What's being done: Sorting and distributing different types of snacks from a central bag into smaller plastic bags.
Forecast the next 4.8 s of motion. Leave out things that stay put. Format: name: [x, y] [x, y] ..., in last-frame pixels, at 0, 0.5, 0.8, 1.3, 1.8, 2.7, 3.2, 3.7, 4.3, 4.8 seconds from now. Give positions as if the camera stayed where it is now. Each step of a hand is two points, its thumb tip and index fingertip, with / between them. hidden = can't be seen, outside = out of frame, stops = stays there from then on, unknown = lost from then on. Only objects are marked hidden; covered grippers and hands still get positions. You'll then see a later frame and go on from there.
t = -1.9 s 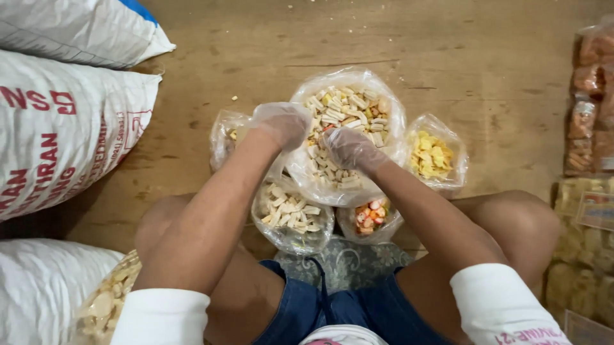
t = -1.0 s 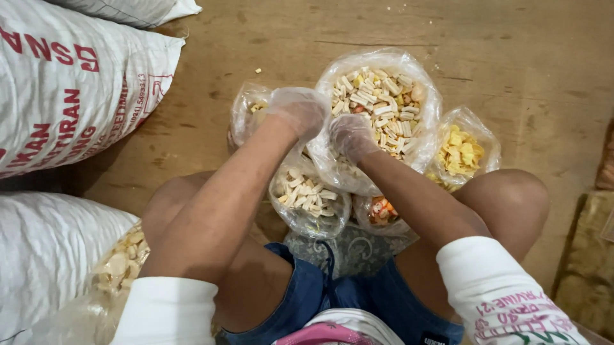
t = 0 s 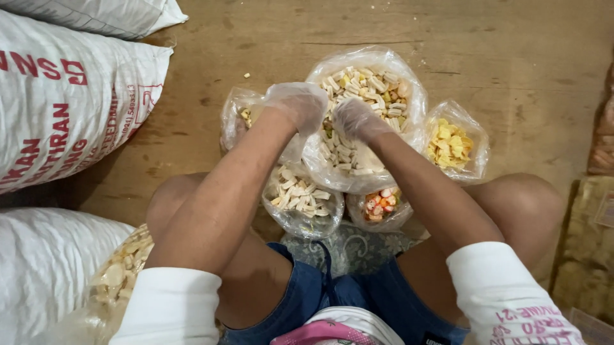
small handful of pale snack pieces: hidden [364, 94] [373, 96] [377, 91] [378, 90] [383, 91] [378, 86] [358, 84] hidden hidden
left hand: [313, 112]/[310, 115] [353, 100]/[343, 98] [362, 99]/[354, 98] [329, 89]/[319, 102] [270, 90]/[264, 100] [325, 65]/[327, 67] [365, 76]/[360, 85] [350, 75]/[337, 85] [261, 100]/[258, 102] [250, 90]/[249, 103]
right hand: [346, 124]/[348, 127] [358, 98]/[358, 99] [370, 99]/[369, 95] [383, 93]/[372, 82] [374, 80]/[367, 80] [373, 83]/[374, 85] [375, 86]/[380, 82] [359, 78]/[361, 91] [328, 134]/[325, 134] [328, 134]/[327, 138]

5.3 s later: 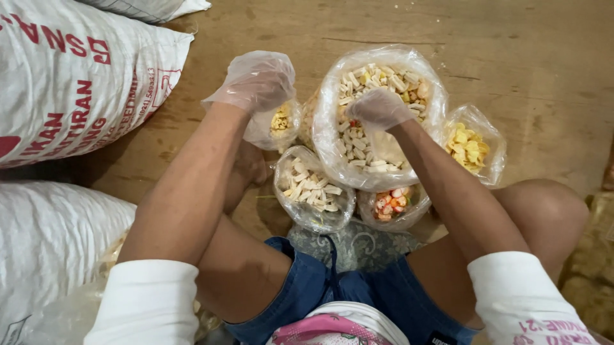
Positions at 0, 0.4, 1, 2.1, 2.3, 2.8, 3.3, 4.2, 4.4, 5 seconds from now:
left hand: [273, 72]/[269, 85] [332, 98]/[324, 97] [355, 134]/[353, 141] [344, 159]/[350, 141] [319, 157]/[328, 141] [294, 163]/[295, 150] [312, 162]/[308, 160] [371, 157]/[366, 157] [364, 153]/[353, 153] [323, 156]/[317, 153]
right hand: [349, 114]/[359, 120] [412, 100]/[405, 104] [438, 197]/[437, 198] [421, 148]/[431, 151] [392, 160]/[404, 153] [371, 160]/[383, 153] [366, 157]/[380, 152] [405, 149]/[402, 149] [412, 147]/[410, 143] [393, 145]/[404, 140]

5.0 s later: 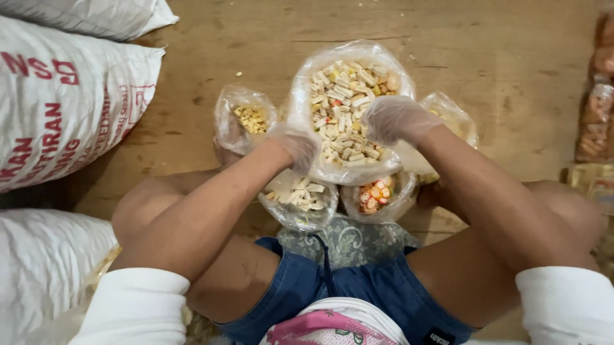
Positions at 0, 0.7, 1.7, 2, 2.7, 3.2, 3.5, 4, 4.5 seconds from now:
left hand: [308, 154]/[301, 152] [310, 126]/[310, 131] [330, 133]/[325, 130] [330, 129]/[325, 121] [310, 115]/[308, 100] [306, 111]/[305, 106] [326, 98]/[327, 97] [354, 88]/[351, 96] [321, 104]/[318, 103]
right hand: [373, 137]/[384, 131] [347, 102]/[353, 107] [408, 172]/[426, 172] [393, 178]/[403, 173] [418, 113]/[411, 102] [399, 96]/[410, 106] [397, 97]/[399, 96] [393, 102]/[390, 88] [370, 136]/[373, 126]

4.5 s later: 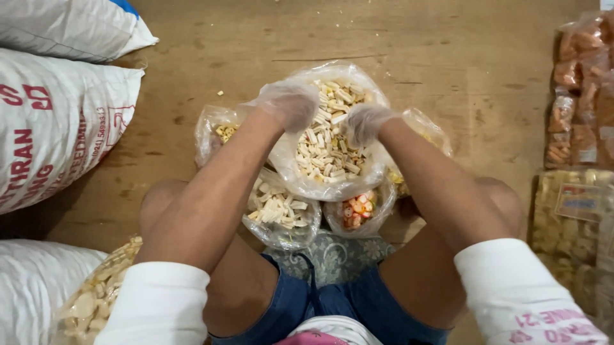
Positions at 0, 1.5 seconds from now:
left hand: [304, 115]/[300, 114] [279, 111]/[278, 116]
right hand: [351, 144]/[354, 134] [349, 100]/[333, 96]

